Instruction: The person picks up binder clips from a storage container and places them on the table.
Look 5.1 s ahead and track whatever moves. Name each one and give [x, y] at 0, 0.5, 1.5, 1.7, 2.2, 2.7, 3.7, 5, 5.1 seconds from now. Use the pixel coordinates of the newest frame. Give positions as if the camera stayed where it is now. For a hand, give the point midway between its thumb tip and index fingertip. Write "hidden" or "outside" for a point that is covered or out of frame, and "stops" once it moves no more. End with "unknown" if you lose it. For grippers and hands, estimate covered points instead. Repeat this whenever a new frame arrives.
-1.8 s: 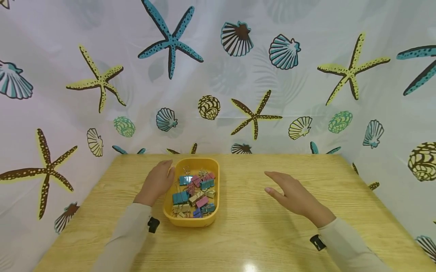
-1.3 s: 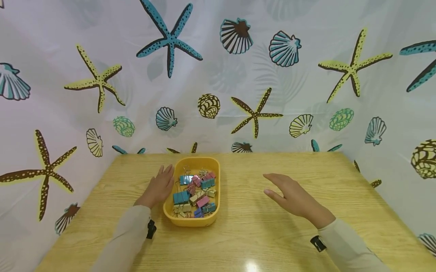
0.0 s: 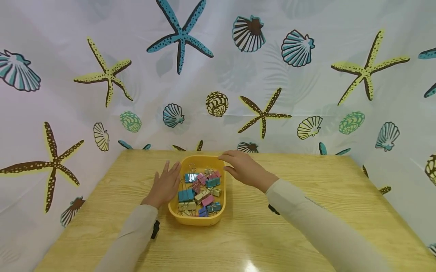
teal binder clip: [213, 183] [213, 183] [213, 183] [212, 183] [212, 184] [212, 183] [208, 181] [245, 173] [244, 174]
right hand: [222, 163] [207, 165] [213, 175] [213, 175] [210, 171] [210, 169] [210, 167] [245, 161] [244, 162]

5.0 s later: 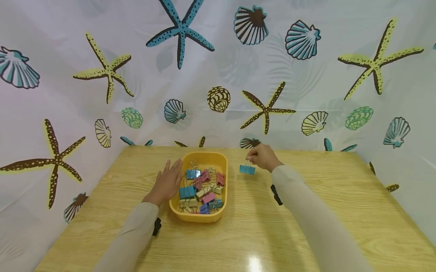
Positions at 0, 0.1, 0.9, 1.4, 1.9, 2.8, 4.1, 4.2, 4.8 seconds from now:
right hand: [247, 158] [246, 159] [244, 162] [244, 160] [245, 160] [227, 155] [194, 158] stops

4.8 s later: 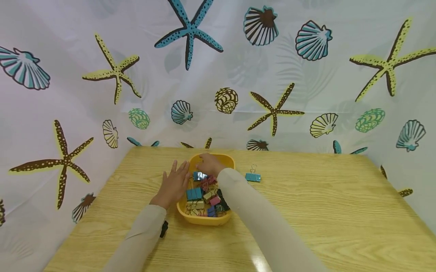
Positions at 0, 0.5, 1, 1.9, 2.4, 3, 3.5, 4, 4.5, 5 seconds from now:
teal binder clip: [200, 176] [199, 177] [199, 177] [199, 174] [207, 171] [241, 161] [269, 166] [276, 175] [274, 178] [272, 179]
right hand: [200, 160] [198, 162] [199, 168] [198, 160] [204, 157] [239, 146] [265, 152] [273, 160] [272, 162] [268, 163]

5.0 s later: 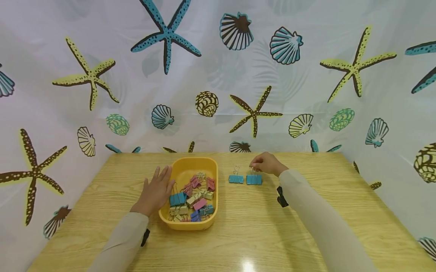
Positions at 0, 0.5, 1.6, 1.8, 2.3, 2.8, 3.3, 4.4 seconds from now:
right hand: [251, 164] [252, 164] [250, 156] [241, 152] [199, 156] [179, 174] [179, 181] [178, 183]

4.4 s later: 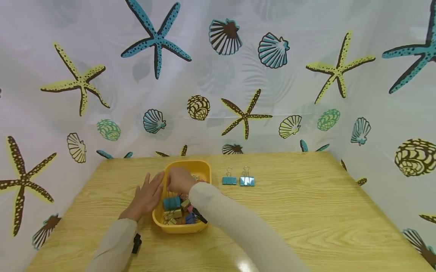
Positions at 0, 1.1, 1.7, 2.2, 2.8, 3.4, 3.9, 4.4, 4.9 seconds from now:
teal binder clip: [172, 203] [184, 188] [222, 173] [256, 166] [266, 175] [264, 180] stops
right hand: [171, 187] [184, 172] [222, 156] [254, 152] [263, 161] [260, 164] [260, 166] [261, 165] [258, 159]

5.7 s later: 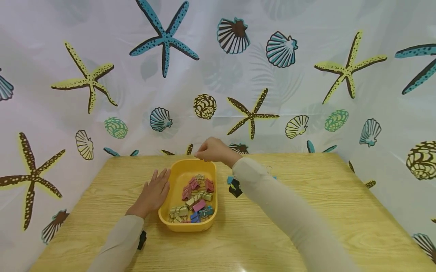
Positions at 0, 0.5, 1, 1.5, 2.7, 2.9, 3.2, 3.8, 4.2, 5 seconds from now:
pink binder clip: [193, 184] [193, 184] [193, 184] [193, 184] [185, 180] [185, 179] [186, 179] [192, 176] [212, 171] [268, 173]
right hand: [199, 157] [194, 167] [202, 170] [200, 174] [197, 172] [197, 171] [196, 171] [190, 170] [211, 162] [267, 164]

